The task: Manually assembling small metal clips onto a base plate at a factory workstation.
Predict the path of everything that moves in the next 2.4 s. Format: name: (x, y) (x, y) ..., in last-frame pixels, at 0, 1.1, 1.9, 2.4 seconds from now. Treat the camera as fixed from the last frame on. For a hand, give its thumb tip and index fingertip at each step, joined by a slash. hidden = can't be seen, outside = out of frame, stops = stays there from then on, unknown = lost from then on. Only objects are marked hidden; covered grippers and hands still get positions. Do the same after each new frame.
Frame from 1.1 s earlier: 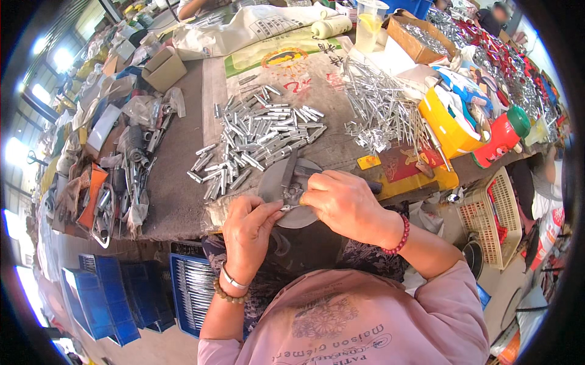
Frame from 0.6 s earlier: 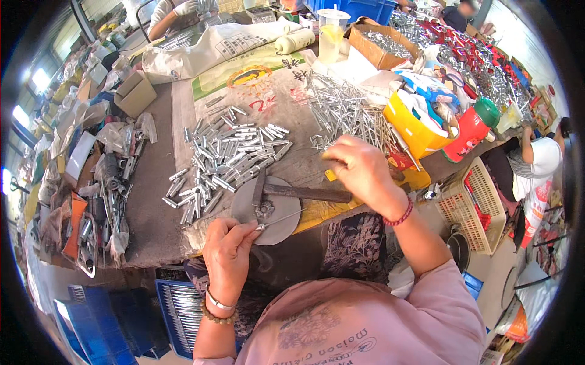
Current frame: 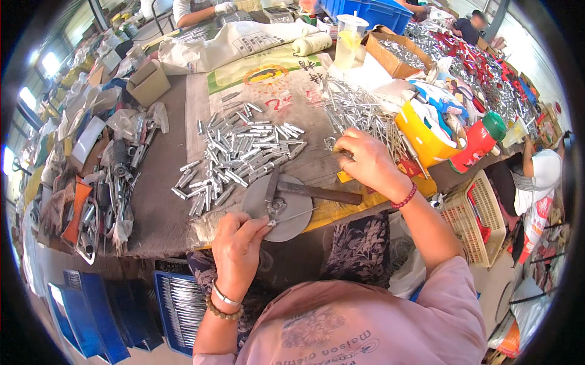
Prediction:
small metal clip: (333, 151) (302, 190) hidden hidden
left hand: (263, 229)/(262, 221) (265, 228)/(264, 218) (273, 226)/(270, 220) (243, 220)/(231, 193)
right hand: (342, 159)/(342, 153) (314, 192)/(310, 185) (289, 219)/(286, 215) (256, 223)/(264, 221)

